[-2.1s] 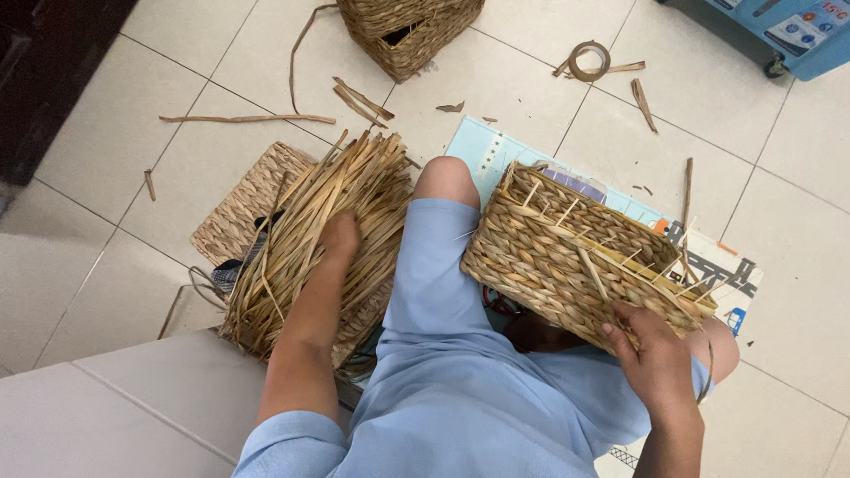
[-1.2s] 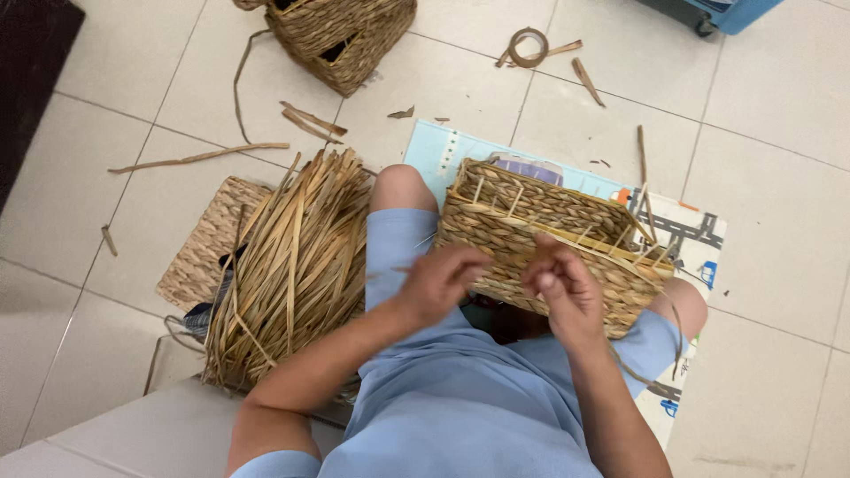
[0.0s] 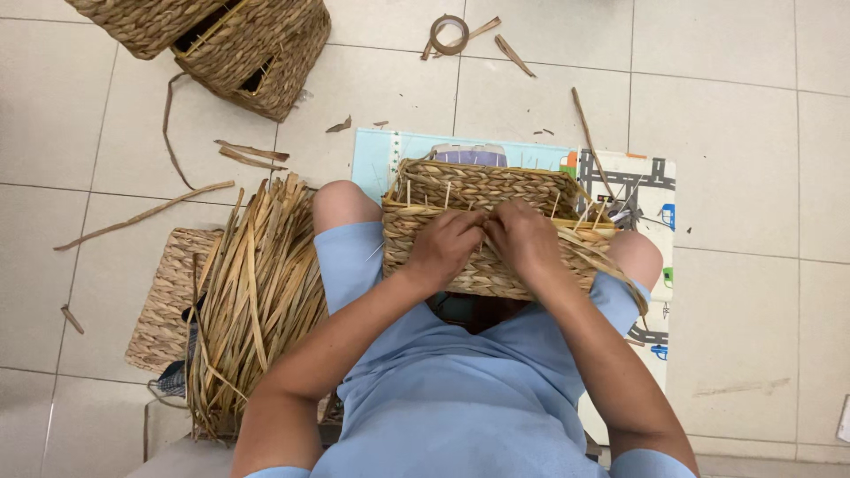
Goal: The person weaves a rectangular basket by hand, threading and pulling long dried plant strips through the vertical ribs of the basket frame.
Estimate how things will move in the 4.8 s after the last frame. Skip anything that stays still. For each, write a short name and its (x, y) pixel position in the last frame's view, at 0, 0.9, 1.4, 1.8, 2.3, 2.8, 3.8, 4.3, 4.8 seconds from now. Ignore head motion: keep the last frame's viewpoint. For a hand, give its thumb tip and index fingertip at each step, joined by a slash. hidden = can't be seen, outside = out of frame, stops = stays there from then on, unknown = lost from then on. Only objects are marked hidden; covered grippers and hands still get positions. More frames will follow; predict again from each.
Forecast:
long dried plant strip: (574, 244) (568, 211) (499, 286) (490, 257) (538, 274) (544, 286) (509, 304) (506, 288) (505, 279)
left hand: (475, 239)/(479, 233) (490, 215)/(492, 213) (490, 217)/(494, 216) (493, 211)/(491, 216) (498, 204)/(494, 204) (488, 206)/(487, 215) (476, 217)/(482, 219) (453, 203)/(478, 201) (458, 168)/(454, 167)
right hand: (489, 225)/(497, 218) (527, 223)/(529, 219) (505, 243)/(506, 237) (496, 248)/(505, 246) (502, 221)/(508, 211) (498, 229)/(497, 216) (495, 228)/(498, 220) (494, 231)/(497, 221) (570, 236)/(580, 222)

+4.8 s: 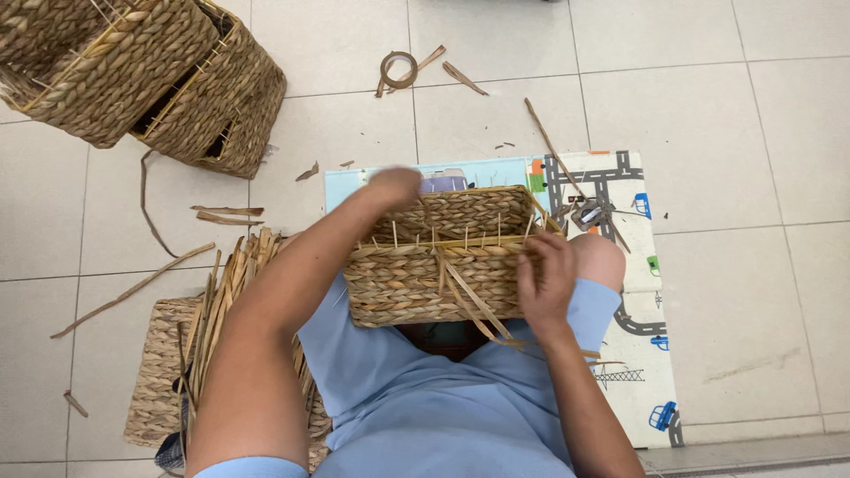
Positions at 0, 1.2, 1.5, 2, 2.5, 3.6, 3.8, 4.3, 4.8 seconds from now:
unfinished rectangular woven basket: (452, 258) (451, 256) (449, 257) (449, 260) (434, 253) (439, 259) stops
long dried plant strip: (478, 303) (472, 296) (470, 293) (471, 296) hidden (524, 253) (518, 237) (514, 267) (498, 243)
left hand: (412, 201)/(410, 201) (492, 244)/(471, 239) (489, 244)/(471, 231) (457, 253)/(453, 240) (508, 305)/(516, 282) (446, 253)/(460, 240) (455, 236)/(460, 231) (458, 245)/(459, 241) (461, 232)/(459, 227)
right hand: (521, 257)/(527, 242) (523, 271)/(540, 252) (524, 271)/(540, 251) (523, 271)/(540, 251) (504, 272)/(506, 261) (516, 283)/(517, 265) (538, 247)/(545, 232) (471, 270)/(467, 260) (495, 258)/(494, 242)

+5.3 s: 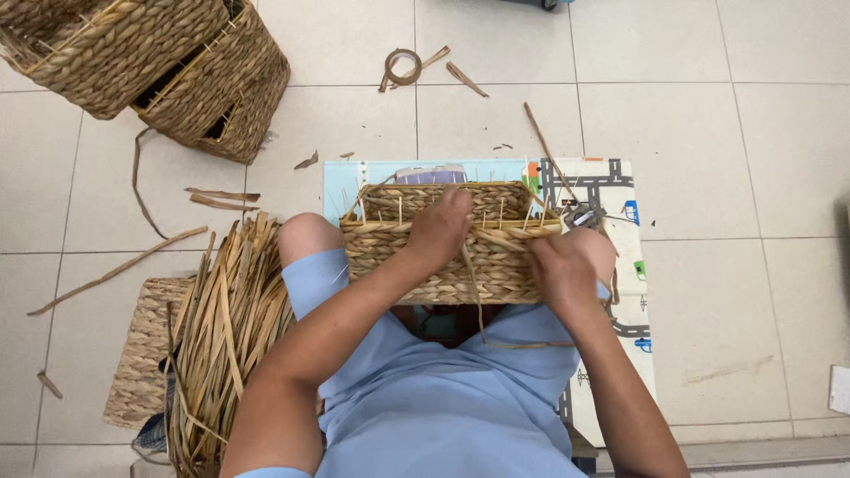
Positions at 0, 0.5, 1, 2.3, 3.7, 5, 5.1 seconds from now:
long dried plant strip: (518, 239) (527, 248) (533, 264) (550, 226) (546, 224) (545, 238) (543, 245)
left hand: (464, 220)/(460, 216) (479, 244)/(487, 227) (476, 222)/(478, 219) (492, 224)/(494, 223) (495, 220)/(494, 220) (504, 234)/(505, 237) (508, 228)/(511, 228)
right hand: (522, 257)/(530, 257) (504, 243)/(510, 244) (484, 251)/(485, 232) (514, 246)/(515, 240) (551, 227)/(592, 197) (545, 247)/(551, 253) (557, 236)/(548, 248)

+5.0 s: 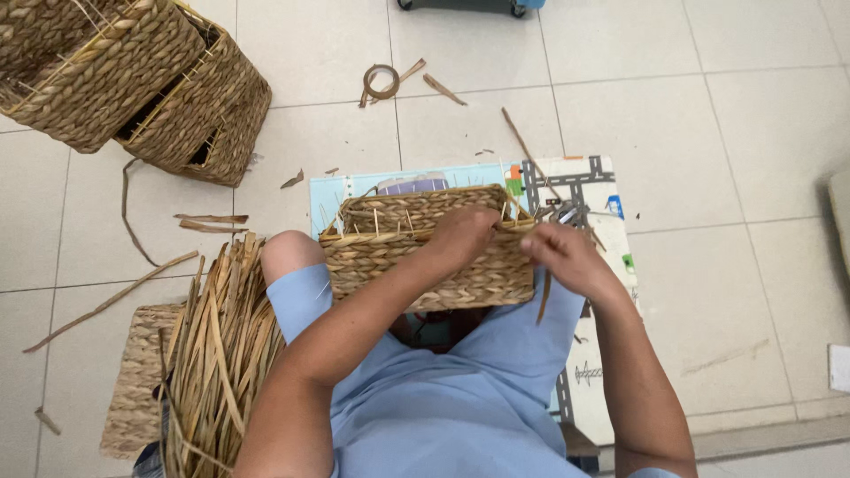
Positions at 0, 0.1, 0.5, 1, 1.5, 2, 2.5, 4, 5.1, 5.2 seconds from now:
long dried plant strip: (529, 236) (526, 243) (575, 213) (531, 233) (532, 221) (558, 197) (565, 221) (578, 217) (531, 249) (527, 256)
left hand: (489, 235)/(490, 238) (492, 228)/(495, 228) (490, 223)/(495, 215) (498, 222)/(490, 224) (499, 219)/(506, 217) (506, 224)/(507, 220) (507, 217)/(503, 218) (512, 225)/(513, 225) (501, 224)/(504, 222) (498, 221)/(507, 211)
right hand: (529, 245)/(535, 251) (539, 234)/(531, 247) (504, 246)/(507, 239) (543, 236)/(549, 232) (529, 238)/(536, 236) (520, 235)/(519, 226) (519, 233)/(519, 226) (534, 230)/(540, 228) (518, 227)/(523, 225) (517, 232)/(523, 228)

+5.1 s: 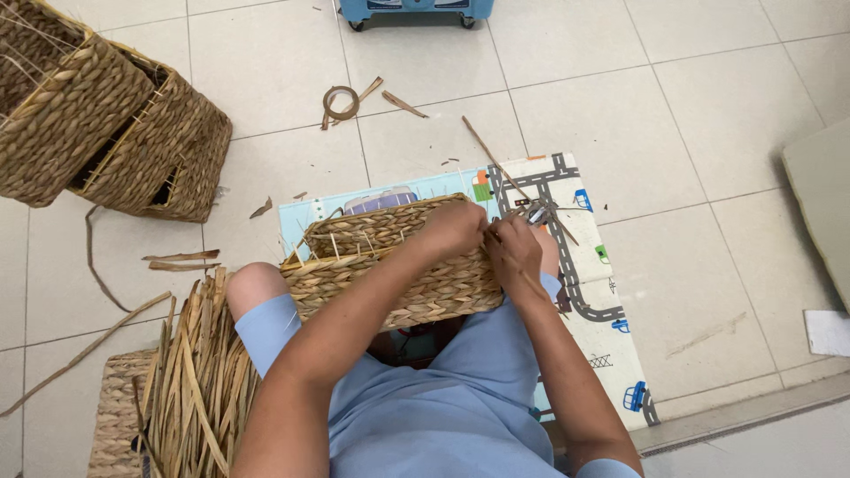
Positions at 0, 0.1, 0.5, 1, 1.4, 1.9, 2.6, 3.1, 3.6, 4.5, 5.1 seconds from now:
long dried plant strip: (502, 252) (498, 260) (484, 247) (515, 252) (496, 249) (493, 245) (498, 249) (496, 243) (496, 243) (527, 235) (546, 210)
left hand: (470, 230)/(473, 228) (467, 227)/(475, 217) (467, 211)/(471, 217) (474, 232)/(476, 235) (463, 233)/(465, 236) (467, 237)/(471, 240) (466, 231)/(466, 233) (473, 230)/(474, 229) (480, 236)/(484, 234) (501, 220)/(504, 216) (499, 223)/(498, 221)
right hand: (487, 232)/(491, 229) (485, 237)/(491, 232) (481, 242)/(482, 235) (485, 242)/(488, 234) (494, 239)/(498, 235) (494, 240)/(495, 238) (500, 238)/(492, 224) (500, 240)/(494, 231) (496, 235)/(491, 231) (587, 224)/(587, 228) (515, 221)/(517, 220)

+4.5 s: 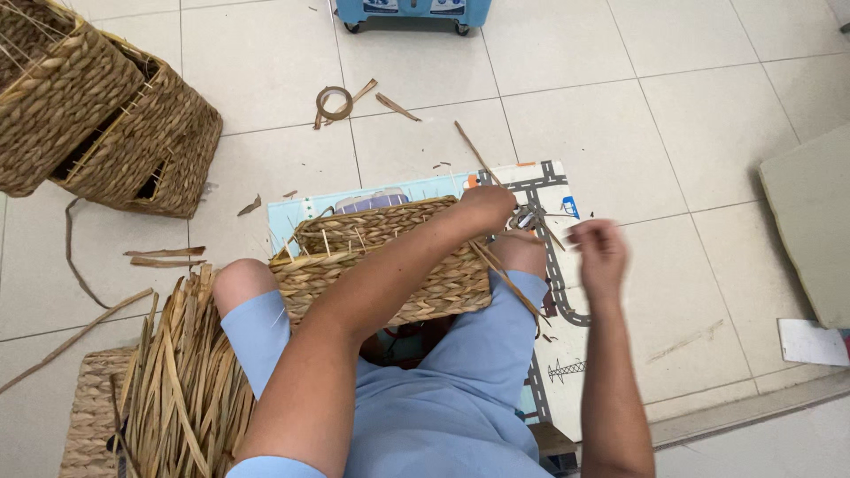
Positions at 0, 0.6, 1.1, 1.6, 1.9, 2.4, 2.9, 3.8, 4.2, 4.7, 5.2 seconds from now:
unfinished rectangular woven basket: (381, 266) (386, 266) (385, 270) (394, 279) (397, 300) (414, 287) (402, 288) (389, 290) (389, 292) (392, 286) (397, 289)
long dried plant strip: (521, 236) (540, 213) (525, 242) (506, 254) (494, 287) (433, 293) (418, 331) (409, 343) (388, 294) (362, 307) (384, 308)
left hand: (495, 221)/(498, 218) (494, 224)/(492, 222) (493, 228)/(491, 224) (453, 239)/(455, 242) (404, 267)/(416, 260) (346, 284)/(353, 267) (330, 316)/(331, 306) (335, 299)/(325, 294) (330, 315)/(333, 304) (336, 301)/(328, 300) (339, 299)/(342, 290)
right hand: (580, 227)/(579, 230) (509, 222)/(511, 221) (515, 238)/(516, 233) (546, 202)/(539, 199) (509, 216)/(498, 210) (515, 238)/(517, 230) (494, 278)/(498, 271) (372, 325)/(369, 278) (431, 284)/(424, 275) (372, 312)/(374, 307) (373, 358)/(367, 354)

